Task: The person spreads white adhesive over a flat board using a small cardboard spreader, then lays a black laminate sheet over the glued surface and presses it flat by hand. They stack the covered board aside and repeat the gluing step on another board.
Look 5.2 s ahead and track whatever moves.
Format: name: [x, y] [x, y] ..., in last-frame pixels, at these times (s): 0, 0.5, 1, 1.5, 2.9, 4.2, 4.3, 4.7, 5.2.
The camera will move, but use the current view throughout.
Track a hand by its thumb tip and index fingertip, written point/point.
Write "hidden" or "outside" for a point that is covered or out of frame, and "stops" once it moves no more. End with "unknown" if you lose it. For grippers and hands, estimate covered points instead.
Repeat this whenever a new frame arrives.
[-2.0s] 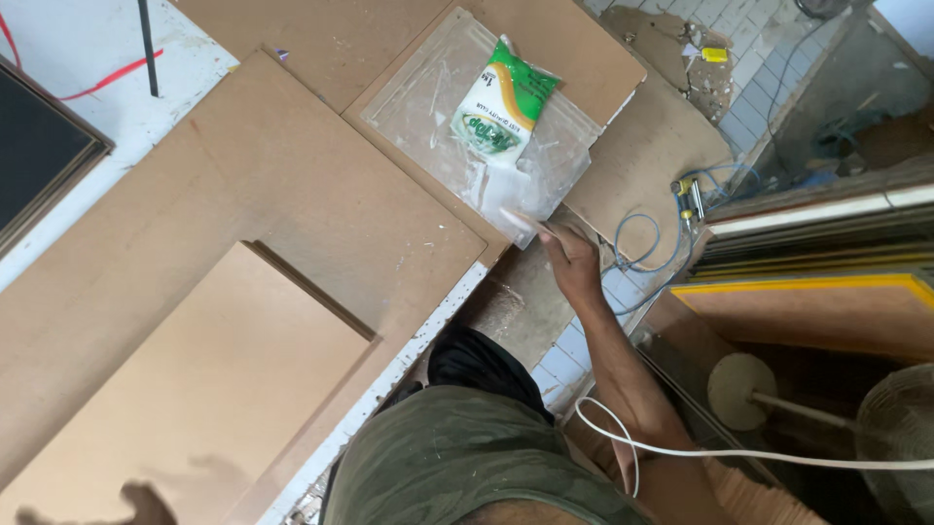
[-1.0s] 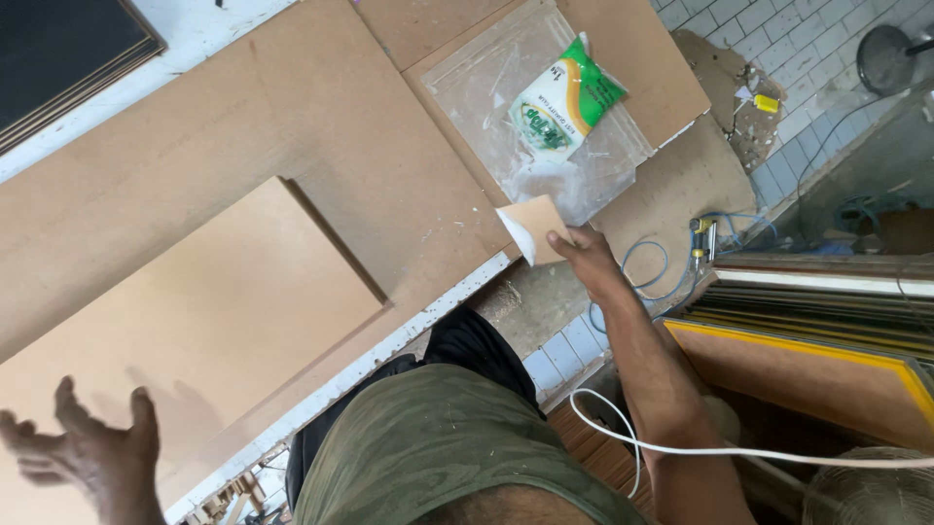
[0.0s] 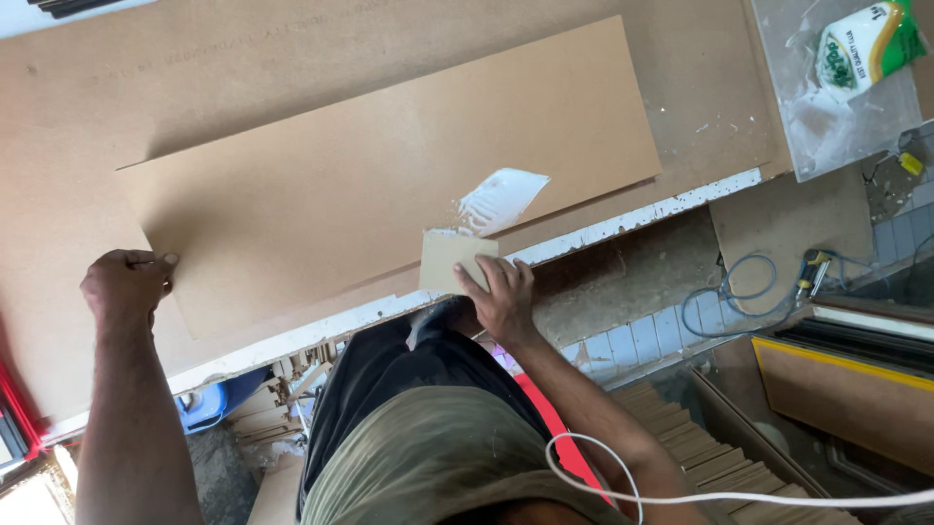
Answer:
small cardboard spreader: [457, 262] [360, 247] [192, 323] [255, 315] [558, 272] [378, 284] [368, 334] [603, 295] [662, 150]
long brown board: [401, 172] [392, 183] [390, 183] [403, 177] [377, 135] [382, 130] [382, 127] [390, 149] [393, 191]
left hand: [176, 257]/[158, 264] [184, 256]/[169, 254] [187, 252]/[171, 250] [182, 250]/[173, 252] [379, 275]/[377, 264] [358, 249]/[348, 201] [358, 248]/[348, 201] [454, 317]/[447, 251] [241, 331]/[153, 307]
right hand: [485, 269]/[466, 250] [384, 281]/[378, 256] [227, 339]/[221, 321] [271, 336]/[274, 321] [571, 293]/[560, 282] [405, 308]/[400, 295] [401, 345]/[398, 334] [617, 313]/[607, 298] [679, 162]/[669, 153]

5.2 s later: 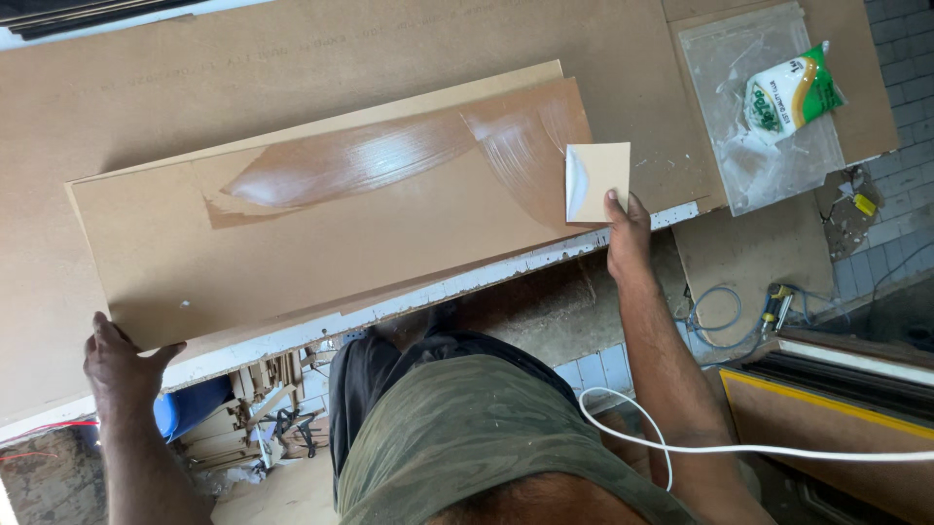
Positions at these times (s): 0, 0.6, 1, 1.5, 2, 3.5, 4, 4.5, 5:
small cardboard spreader: [597, 182] [583, 167] [500, 253] [321, 300] [408, 191] [173, 260] [138, 311] [137, 234] [191, 318]
long brown board: [343, 211] [339, 200] [339, 199] [349, 201] [342, 204] [308, 199] [303, 199] [306, 201] [327, 200]
left hand: [189, 343]/[101, 316] [185, 336]/[137, 320] [184, 338]/[141, 326] [191, 339]/[146, 337] [191, 341]/[136, 325] [118, 270]/[113, 270] [123, 267]/[115, 268] stops
right hand: [611, 194]/[604, 186] [594, 180]/[590, 175] [525, 263]/[517, 246] [358, 314]/[355, 306] [404, 222]/[403, 212] [204, 278]/[192, 266] [178, 311]/[161, 303] [169, 247]/[152, 241] [232, 306]/[219, 304]

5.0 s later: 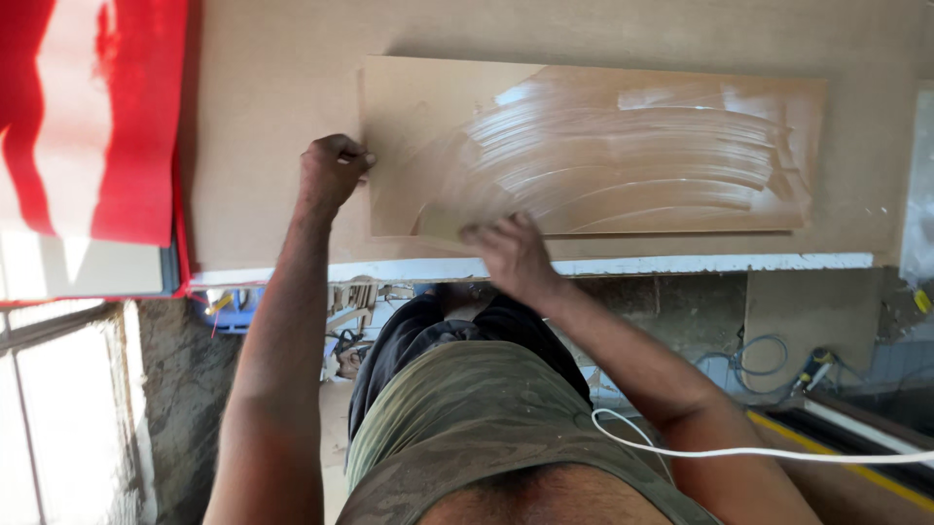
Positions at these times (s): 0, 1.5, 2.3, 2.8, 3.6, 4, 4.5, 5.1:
small cardboard spreader: [445, 223] [576, 200] outside outside [711, 222] [748, 218] [622, 237] [741, 276]
long brown board: [591, 149] [580, 156] [647, 19] [652, 58] [665, 107] stops
left hand: [374, 155]/[366, 151] [367, 148]/[350, 148] [584, 186]/[568, 175] [624, 240]/[621, 259] [585, 202]/[588, 169] [589, 203]/[591, 169] [589, 194]/[591, 169] [596, 192]/[597, 171]
right hand: [488, 224]/[476, 219] [589, 229]/[583, 222] outside outside [717, 253]/[718, 232] [726, 256]/[733, 237] [658, 254]/[650, 239] [776, 284]/[766, 273]

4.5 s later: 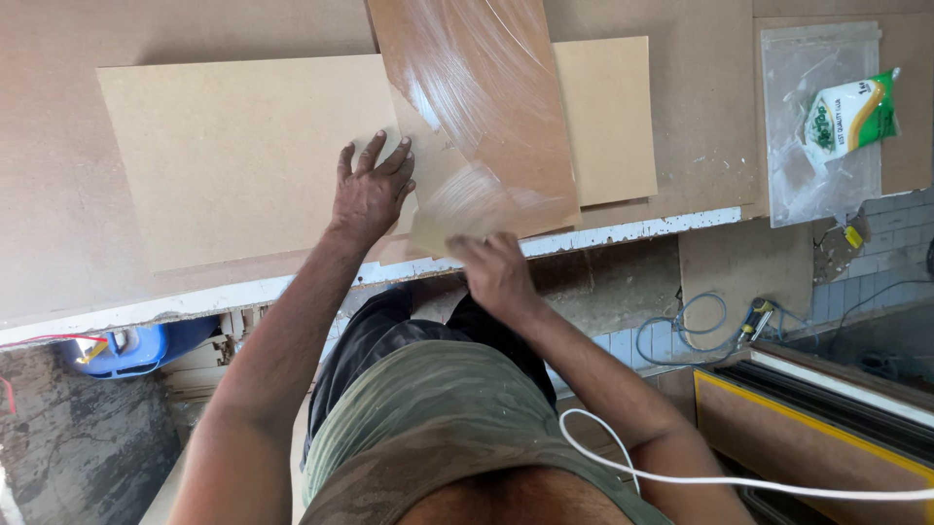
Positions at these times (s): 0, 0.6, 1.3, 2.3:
small cardboard spreader: [435, 233] [584, 254] [716, 192] [661, 160]
long brown board: [474, 80] [485, 83] [512, 142] [409, 138]
left hand: [411, 189]/[409, 161] [416, 186]/[413, 163] [323, 263]/[238, 203] [202, 274]/[132, 258]
right hand: [477, 246]/[465, 231] [618, 258]/[608, 247] [727, 206]/[715, 194] [667, 178]/[663, 171]

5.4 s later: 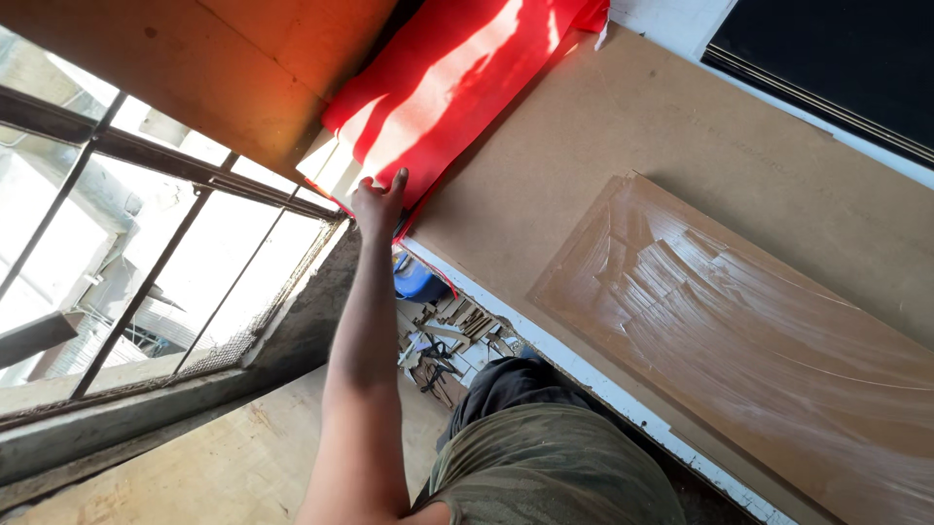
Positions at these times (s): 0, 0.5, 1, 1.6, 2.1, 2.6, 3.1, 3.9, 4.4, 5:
red sheet: [445, 88] [468, 39] [477, 76] stops
black laminate sheet: hidden [445, 116] [390, 108] [433, 376] [520, 342] outside outside [718, 504] [738, 412] [764, 377]
left hand: [408, 168]/[369, 174] [405, 69]/[390, 45] [435, 129]/[434, 132] [299, 276]/[301, 330] [288, 235]/[320, 220] outside outside [520, 285]/[516, 262] [580, 207]/[580, 212] [604, 182]/[593, 186]

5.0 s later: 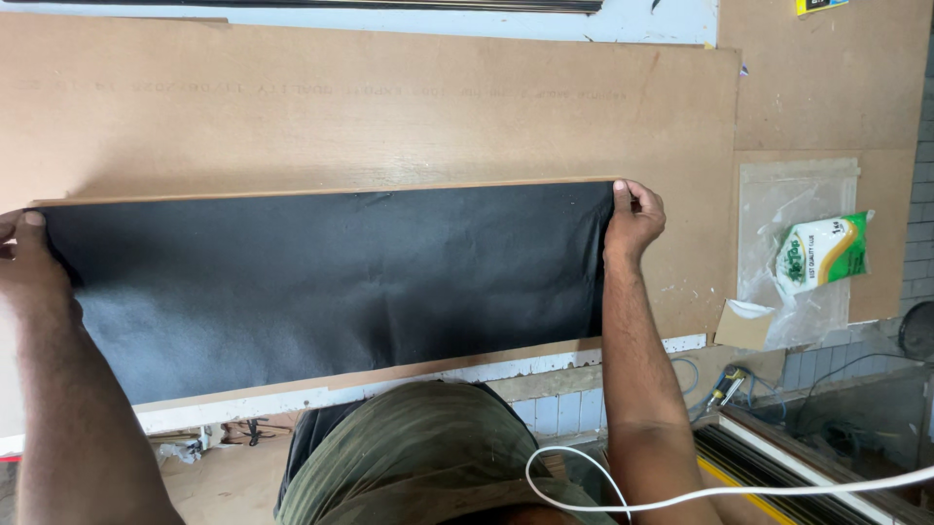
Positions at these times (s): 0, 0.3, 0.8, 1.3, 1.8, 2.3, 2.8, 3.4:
black laminate sheet: [350, 284] [351, 283] [348, 282] [351, 279] [359, 264] [394, 263] [388, 262] [382, 263]
left hand: [34, 219]/[43, 223] [38, 214]/[33, 217] [43, 206]/[30, 205] [95, 351]/[82, 345] [83, 370]/[75, 368] [83, 377]/[78, 386] [84, 382]/[85, 386] [97, 383]/[84, 391]
right hand: [619, 182]/[622, 182] [618, 182]/[622, 183] [616, 176]/[622, 182] [616, 292]/[625, 285] [615, 304]/[621, 298] [610, 309]/[619, 314] stops

